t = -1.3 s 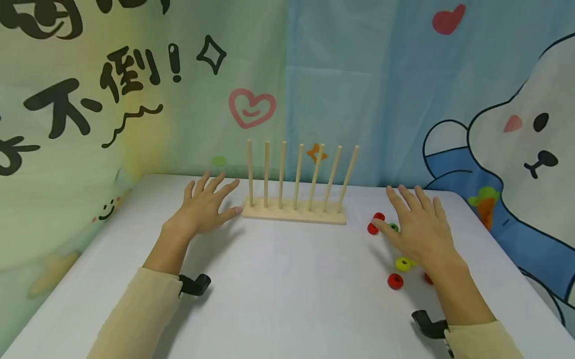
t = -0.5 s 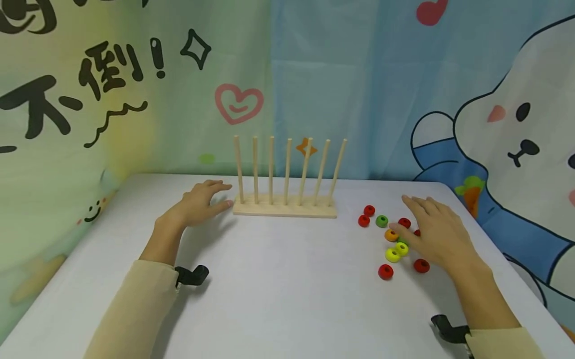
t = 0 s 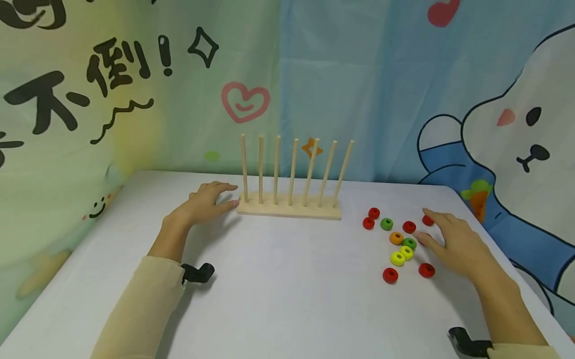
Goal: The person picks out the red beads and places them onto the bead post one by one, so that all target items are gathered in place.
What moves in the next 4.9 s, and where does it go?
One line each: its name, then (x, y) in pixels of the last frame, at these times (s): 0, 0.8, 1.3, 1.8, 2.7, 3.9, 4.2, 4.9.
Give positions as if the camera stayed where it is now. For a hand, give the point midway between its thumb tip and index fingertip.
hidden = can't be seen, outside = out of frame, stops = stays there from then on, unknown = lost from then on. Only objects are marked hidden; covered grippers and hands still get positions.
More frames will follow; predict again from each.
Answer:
red bead: hidden hidden (452, 259) (452, 259) (449, 255) (418, 224) (399, 218) (355, 193)
right hand: (422, 222) (438, 240) (442, 248) (443, 254) (442, 255) (413, 223) (397, 216) (356, 194)

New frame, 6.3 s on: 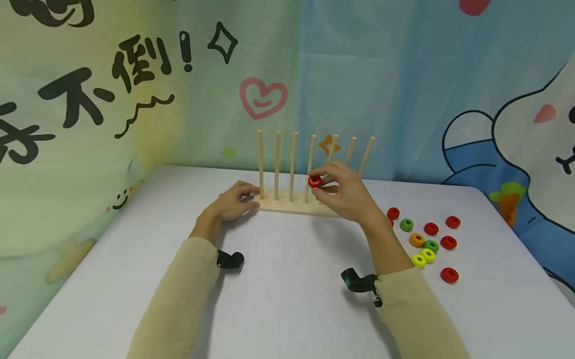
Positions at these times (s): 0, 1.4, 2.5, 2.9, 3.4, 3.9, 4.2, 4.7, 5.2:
red bead: (314, 181) (271, 144) (260, 129) (262, 128) (262, 196) stops
right hand: (317, 184) (272, 146) (260, 131) (263, 128) (261, 130) (274, 139) (288, 146) (316, 158) (350, 169)

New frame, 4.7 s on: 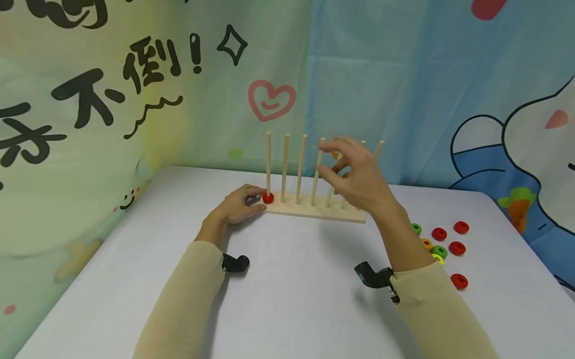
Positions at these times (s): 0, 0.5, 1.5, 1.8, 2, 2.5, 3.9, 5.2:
red bead: (458, 281) (458, 281) (458, 281) (458, 281) (458, 281) (458, 281) (460, 279) (451, 255)
right hand: (325, 161) (359, 173) (418, 209) (430, 222) (437, 232) (443, 251) (457, 280) (444, 254)

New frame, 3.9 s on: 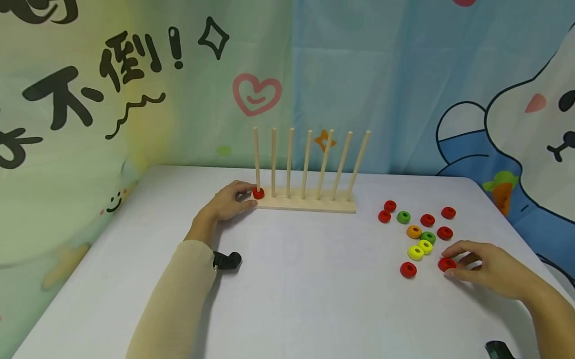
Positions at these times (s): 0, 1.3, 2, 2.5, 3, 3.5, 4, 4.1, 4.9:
red bead: (447, 264) (438, 241) (409, 227) (397, 220) (378, 213) (361, 208) (347, 204) (346, 203) (314, 190)
right hand: (444, 265) (431, 240) (407, 231) (397, 222) (379, 215) (361, 209) (347, 207) (347, 205) (318, 193)

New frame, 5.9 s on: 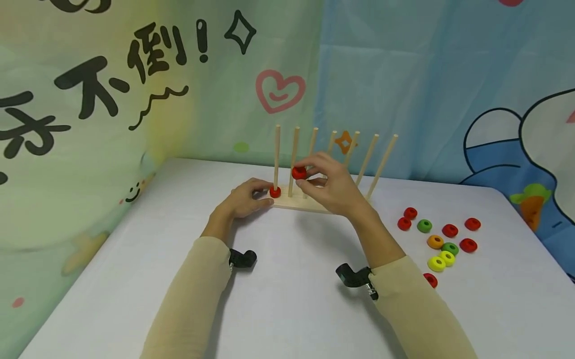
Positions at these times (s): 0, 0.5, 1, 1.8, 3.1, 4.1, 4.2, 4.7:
red bead: (299, 173) (292, 163) (281, 156) (279, 125) (276, 186) stops
right hand: (303, 176) (296, 167) (289, 159) (283, 128) (298, 147) (334, 183) (336, 186) (355, 201)

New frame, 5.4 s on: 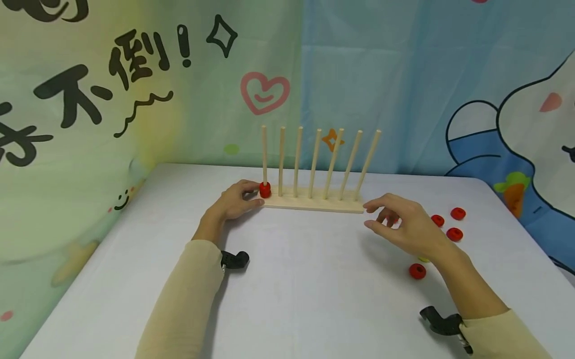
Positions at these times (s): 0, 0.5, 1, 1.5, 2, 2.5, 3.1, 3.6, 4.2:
red bead: (417, 271) (417, 271) (417, 271) (417, 271) (417, 271) (417, 271) (408, 257) (397, 240) (373, 227)
right hand: (371, 218) (383, 230) (398, 244) (406, 253) (414, 264) (415, 271) (404, 257) (392, 243) (372, 229)

